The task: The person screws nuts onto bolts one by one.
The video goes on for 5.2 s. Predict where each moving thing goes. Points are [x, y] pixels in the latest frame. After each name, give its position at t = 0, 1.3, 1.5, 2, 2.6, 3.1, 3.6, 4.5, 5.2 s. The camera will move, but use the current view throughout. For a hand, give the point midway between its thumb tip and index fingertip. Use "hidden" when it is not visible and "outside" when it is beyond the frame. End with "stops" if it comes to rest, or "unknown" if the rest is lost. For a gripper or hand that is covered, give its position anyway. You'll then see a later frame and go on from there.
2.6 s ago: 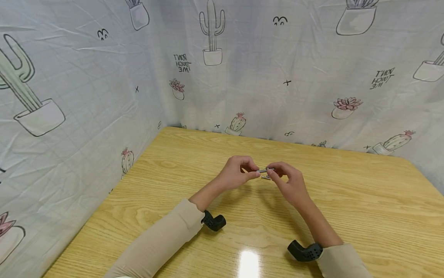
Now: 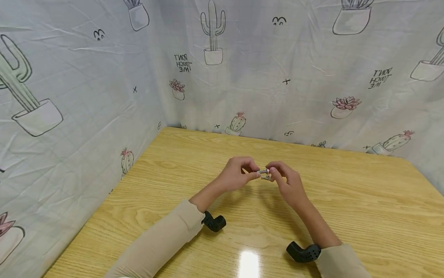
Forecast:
long silver bolt: [265, 171] [266, 166] [266, 165] [269, 163] [267, 163] [265, 167] stops
small silver nut: [268, 171] [268, 165] [268, 165] [270, 162] [268, 163] [268, 166] stops
left hand: [259, 176] [258, 170] [258, 169] [262, 167] [259, 168] [259, 172] stops

